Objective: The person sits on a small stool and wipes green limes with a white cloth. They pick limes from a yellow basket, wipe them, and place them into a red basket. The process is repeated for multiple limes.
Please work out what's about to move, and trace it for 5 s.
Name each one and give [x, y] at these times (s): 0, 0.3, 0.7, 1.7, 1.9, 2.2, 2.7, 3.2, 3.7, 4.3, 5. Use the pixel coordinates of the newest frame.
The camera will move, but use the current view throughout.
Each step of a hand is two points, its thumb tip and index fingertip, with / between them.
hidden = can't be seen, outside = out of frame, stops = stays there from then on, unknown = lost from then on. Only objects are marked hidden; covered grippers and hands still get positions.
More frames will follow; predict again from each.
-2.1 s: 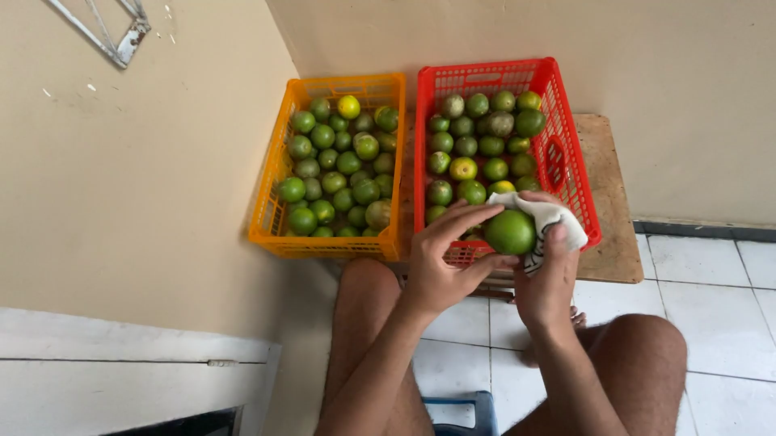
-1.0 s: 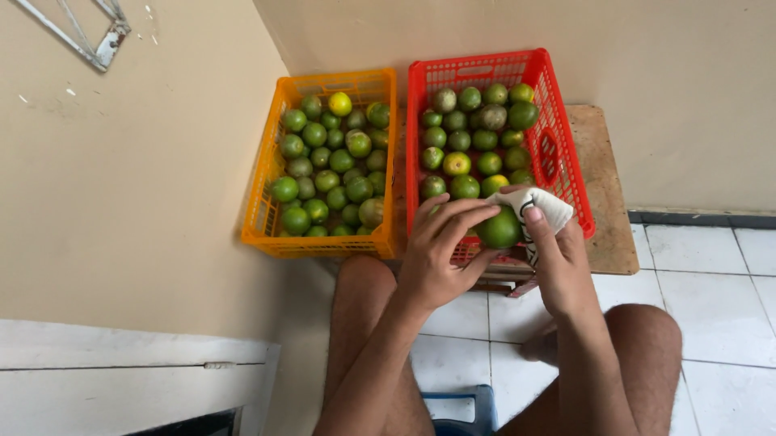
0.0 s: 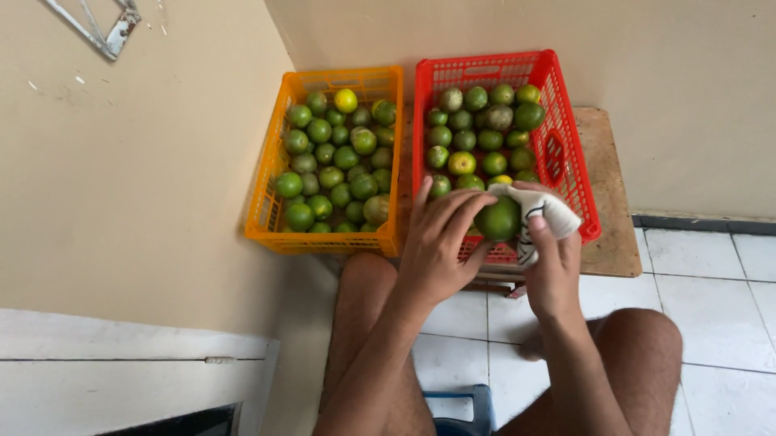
white cloth with black print: [543, 216] [526, 214] [527, 211] [528, 209] [530, 208] [541, 207] [523, 216] [547, 218] [559, 229] [540, 217] [529, 208]
green lime: [498, 218] [487, 217] [488, 218] [493, 209] [493, 209] [496, 212] [496, 217] [507, 220] [516, 231] [501, 224] [489, 217]
left hand: [494, 239]/[497, 196] [487, 237]/[484, 194] [487, 240]/[479, 201] [492, 229]/[486, 172] [493, 229]/[489, 172] [498, 233]/[491, 182] [499, 235]/[493, 197] [506, 240]/[501, 193] [517, 255]/[508, 203] [499, 247]/[502, 199] [490, 238]/[497, 199]
right hand: [536, 214]/[522, 187] [513, 219]/[510, 184] [516, 214]/[507, 183] [517, 211]/[515, 178] [520, 210]/[517, 179] [531, 211]/[525, 179] [507, 224]/[508, 188] [532, 234]/[527, 192] [548, 255]/[531, 205] [525, 222]/[523, 189] [522, 200]/[508, 187]

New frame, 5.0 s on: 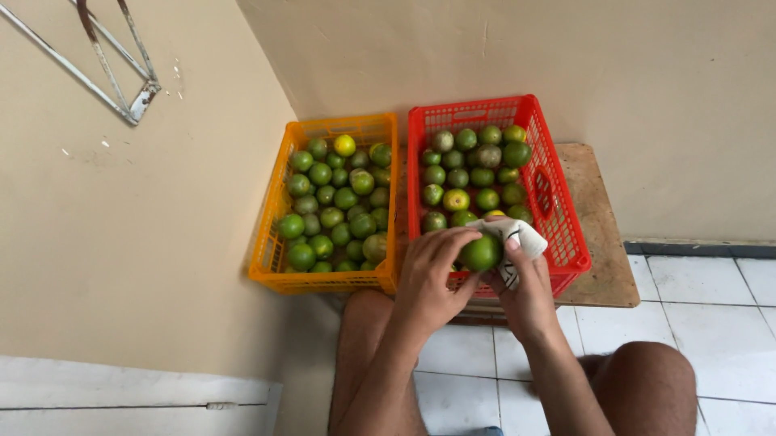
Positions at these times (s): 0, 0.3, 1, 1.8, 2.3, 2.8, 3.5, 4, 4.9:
white cloth with black print: [518, 241] [525, 244] [513, 242] [555, 241] [538, 247] [528, 250] [526, 251] [527, 251] [504, 251]
green lime: [480, 251] [486, 255] [478, 246] [443, 198] [454, 157] [450, 160] [445, 160] [452, 159] [445, 161]
left hand: [482, 271]/[485, 234] [487, 273]/[487, 234] [477, 265]/[481, 228] [448, 214]/[432, 182] [454, 166]/[444, 144] [441, 167]/[450, 157] [439, 172]/[436, 160] [445, 173]/[446, 153] [357, 206]/[342, 194]
right hand: [510, 234]/[497, 222] [515, 241]/[499, 218] [513, 237]/[482, 233] [539, 246]/[550, 218] [521, 259]/[533, 222] [510, 258]/[522, 224] [509, 262]/[520, 228] [510, 261]/[521, 227] [490, 264]/[499, 228]

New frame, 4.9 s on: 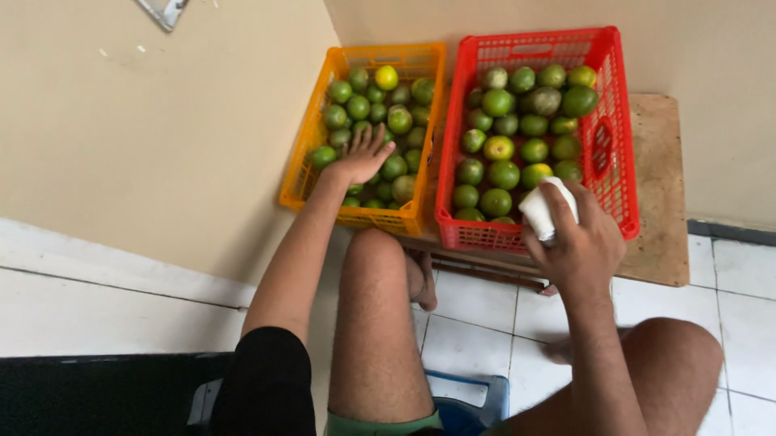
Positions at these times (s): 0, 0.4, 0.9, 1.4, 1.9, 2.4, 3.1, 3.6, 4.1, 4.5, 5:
white cloth with black print: [544, 207] [550, 208] [540, 220] [540, 221] [542, 221] [539, 221] [535, 218] [534, 219] [585, 183] [564, 168] [539, 180]
green lime: [333, 187] [333, 187] [333, 187] [333, 187] hidden hidden hidden [339, 174] [497, 172] [524, 183] [495, 178]
green lime: hidden hidden hidden [351, 159] [331, 126] [346, 156] stops
left hand: [394, 143]/[382, 129] [390, 192]/[376, 156] [363, 197]/[355, 187] [371, 167]/[358, 160] [350, 123]/[350, 122] [334, 142]/[341, 136] [327, 197]/[324, 190] [340, 177]/[336, 164] [499, 189]/[495, 146] [522, 203]/[526, 160] [501, 201]/[484, 154]
right hand: [527, 219]/[544, 181] [535, 215]/[548, 181] [525, 229]/[537, 197] [522, 228]/[535, 196] [520, 229]/[538, 199] [517, 227]/[536, 197] [515, 227]/[532, 195] [511, 235]/[525, 196] [574, 193]/[600, 145] [554, 172]/[550, 144] [529, 185]/[520, 153]

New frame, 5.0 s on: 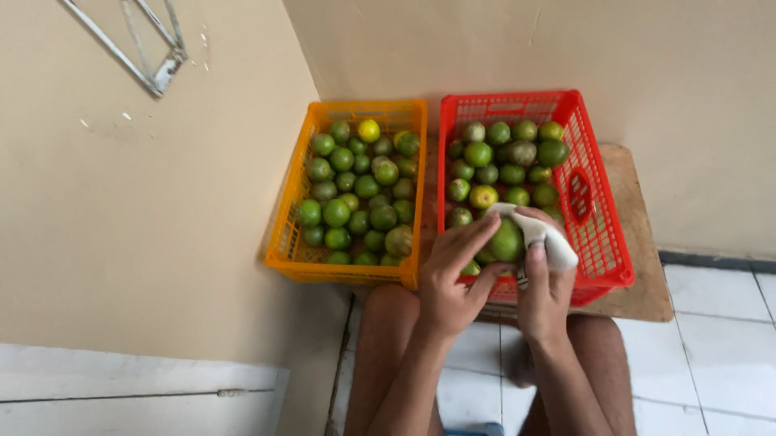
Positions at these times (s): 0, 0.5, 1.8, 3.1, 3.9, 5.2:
white cloth with black print: [543, 239] [556, 250] [553, 282] [539, 257] [523, 248] [552, 240]
green lime: [503, 239] [493, 236] [497, 247] [495, 248] [475, 242] [509, 248]
left hand: [509, 260]/[495, 218] [501, 261]/[479, 209] [501, 269]/[487, 224] [502, 278]/[482, 223] [486, 272]/[463, 219] [527, 279]/[509, 225]
right hand: [537, 244]/[520, 211] [545, 281]/[554, 227] [529, 297]/[548, 254] [524, 270]/[533, 231] [503, 258]/[506, 225] [525, 250]/[524, 216]

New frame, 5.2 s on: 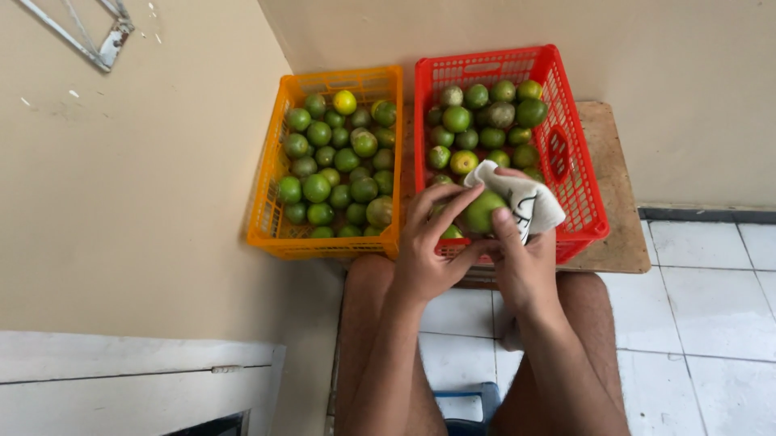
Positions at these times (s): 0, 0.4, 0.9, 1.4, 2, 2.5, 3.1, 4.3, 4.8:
white cloth with black print: [525, 200] [501, 217] [534, 207] [507, 223] [519, 214] [524, 204] [521, 205] [505, 218] [517, 208]
left hand: [500, 240]/[479, 187] [484, 227]/[473, 195] [492, 234]/[484, 199] [489, 232]/[477, 194] [491, 229]/[473, 192] [485, 223]/[485, 198] [489, 231]/[492, 209] [490, 229]/[476, 195] [485, 228]/[493, 189]
right hand: [498, 211]/[498, 178] [471, 259]/[483, 197] [517, 192]/[494, 179] [484, 250]/[492, 198] [510, 239]/[507, 185] [512, 191]/[503, 180] [516, 202]/[495, 184] [482, 240]/[485, 199] [499, 213]/[499, 183]

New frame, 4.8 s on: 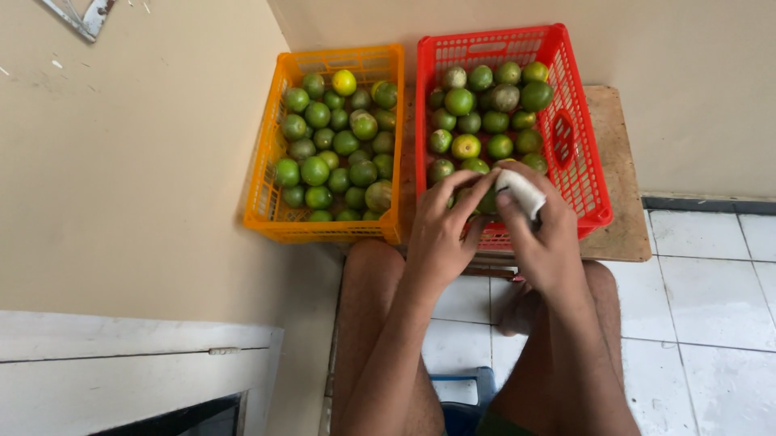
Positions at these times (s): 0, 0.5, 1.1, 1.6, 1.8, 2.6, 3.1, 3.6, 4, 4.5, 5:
white cloth with black print: [520, 193] [517, 190] [519, 191] [512, 196] [526, 191] [551, 197] [562, 230] [528, 238] [516, 256] [498, 244] [508, 227]
green lime: [489, 197] [478, 185] [478, 192] [481, 185] [483, 185] [509, 202] [521, 237] [487, 255] [469, 252] [465, 250] [474, 247]
left hand: [486, 213]/[496, 172] [486, 206]/[469, 173] [460, 194]/[482, 179] [481, 204]/[475, 166] [476, 203]/[476, 170] [508, 219]/[509, 191] [515, 263]/[503, 216] [503, 276]/[476, 238] [492, 272]/[448, 247] [484, 260]/[460, 239] [478, 262]/[468, 223]
right hand: [502, 198]/[502, 166] [501, 188]/[498, 155] [511, 183]/[494, 161] [483, 210]/[503, 165] [505, 190]/[497, 158] [541, 198]/[518, 169] [556, 231]/[536, 199] [523, 236]/[494, 203] [497, 259]/[487, 221] [480, 256]/[472, 210] [501, 224]/[477, 198]

